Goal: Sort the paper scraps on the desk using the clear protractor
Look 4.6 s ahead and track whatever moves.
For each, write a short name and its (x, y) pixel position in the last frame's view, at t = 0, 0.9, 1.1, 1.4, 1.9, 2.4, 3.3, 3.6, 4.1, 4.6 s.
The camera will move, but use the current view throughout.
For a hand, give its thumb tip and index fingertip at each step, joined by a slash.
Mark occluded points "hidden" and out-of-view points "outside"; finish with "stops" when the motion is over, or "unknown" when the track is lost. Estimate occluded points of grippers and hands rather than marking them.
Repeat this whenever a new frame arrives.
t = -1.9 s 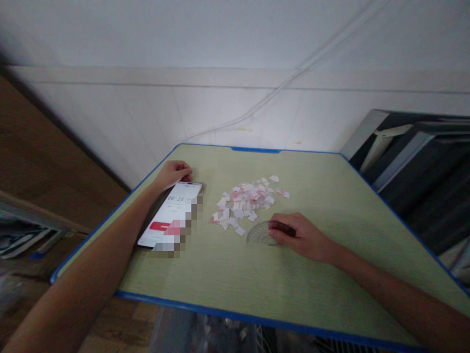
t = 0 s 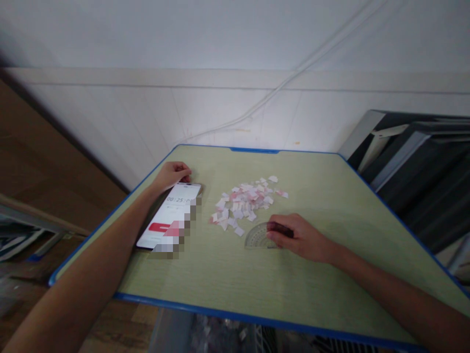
clear plastic protractor: (262, 235) (262, 236) (262, 236) (262, 236) (262, 236) (262, 235) (266, 222) (263, 221) (266, 229) (292, 263)
pale lilac paper scrap: (239, 231) (239, 231) (239, 231) (239, 231) (239, 231) (239, 231) (239, 231) (239, 231) (239, 231) (287, 299)
right hand: (266, 233)/(276, 241) (265, 234)/(275, 241) (266, 234)/(276, 241) (266, 233)/(275, 241) (265, 233)/(275, 241) (266, 234)/(275, 241) (270, 218)/(279, 226) (267, 219)/(274, 226) (270, 226)/(279, 235) (288, 257)/(305, 257)

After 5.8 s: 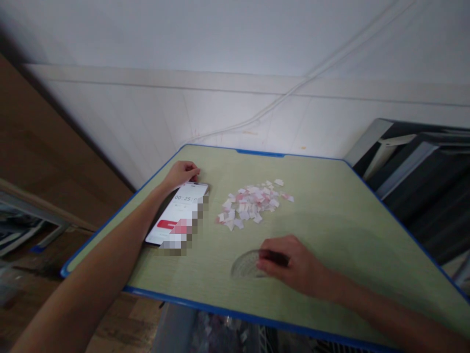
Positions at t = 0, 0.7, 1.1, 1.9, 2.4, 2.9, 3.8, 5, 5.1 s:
clear plastic protractor: (253, 265) (247, 272) (243, 254) (237, 276) (269, 223) (292, 204) (296, 180) (291, 232) (287, 239)
right hand: (255, 263)/(268, 272) (252, 274)/(264, 282) (245, 256)/(255, 265) (238, 278)/(248, 286) (275, 220)/(279, 233) (295, 198)/(301, 208) (300, 180)/(300, 184) (299, 232)/(299, 243) (295, 239)/(295, 248)

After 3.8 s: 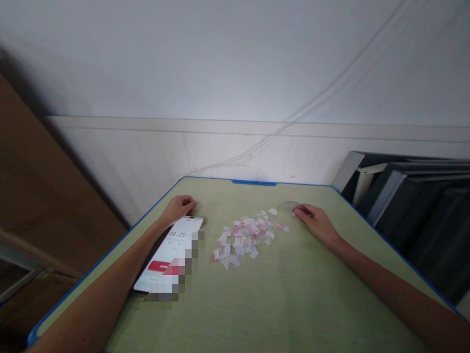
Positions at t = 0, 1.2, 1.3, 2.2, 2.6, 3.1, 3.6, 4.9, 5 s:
clear plastic protractor: (290, 209) (290, 268) (287, 277) (289, 293) (288, 301) (295, 300) (303, 297) (295, 271) (294, 269)
right hand: (294, 209)/(294, 213) (297, 268)/(300, 280) (295, 276)/(297, 287) (299, 288)/(306, 303) (299, 297)/(303, 311) (304, 295)/(312, 311) (312, 293)/(321, 309) (304, 267)/(316, 285) (304, 267)/(318, 285)

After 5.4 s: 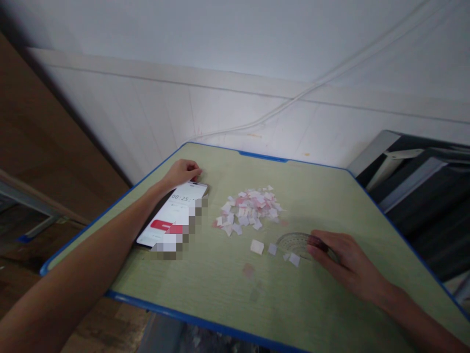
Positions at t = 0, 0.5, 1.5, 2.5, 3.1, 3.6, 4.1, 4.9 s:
clear plastic protractor: (297, 245) (316, 242) (292, 254) (278, 251) (283, 239) (277, 244) (281, 235) (278, 243)
white square paper scrap: (257, 247) (257, 247) (264, 250) (284, 241) stops
right hand: (310, 243)/(317, 259) (326, 240)/(334, 256) (302, 255)/(308, 271) (288, 255)/(291, 268) (293, 241)/(301, 257) (289, 244)/(294, 258) (291, 237)/(300, 254) (289, 244)/(297, 260)

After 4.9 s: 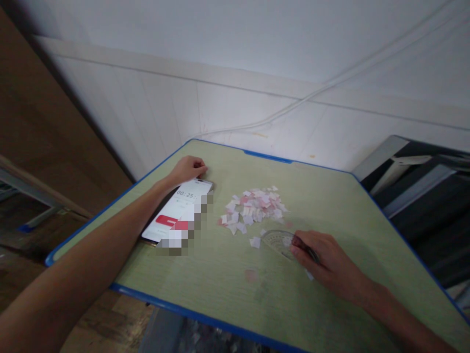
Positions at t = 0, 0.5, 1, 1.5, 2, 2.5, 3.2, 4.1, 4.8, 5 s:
clear plastic protractor: (282, 243) (292, 241) (294, 242) (282, 246) (279, 251) (284, 242) (280, 249) (278, 246) stops
right hand: (293, 245)/(301, 261) (302, 242)/(309, 259) (303, 243)/(312, 260) (295, 248)/(302, 265) (291, 254)/(296, 269) (296, 247)/(307, 263) (294, 249)/(295, 259) (291, 248)/(292, 258) (287, 249)/(290, 261) (287, 250)/(290, 262)

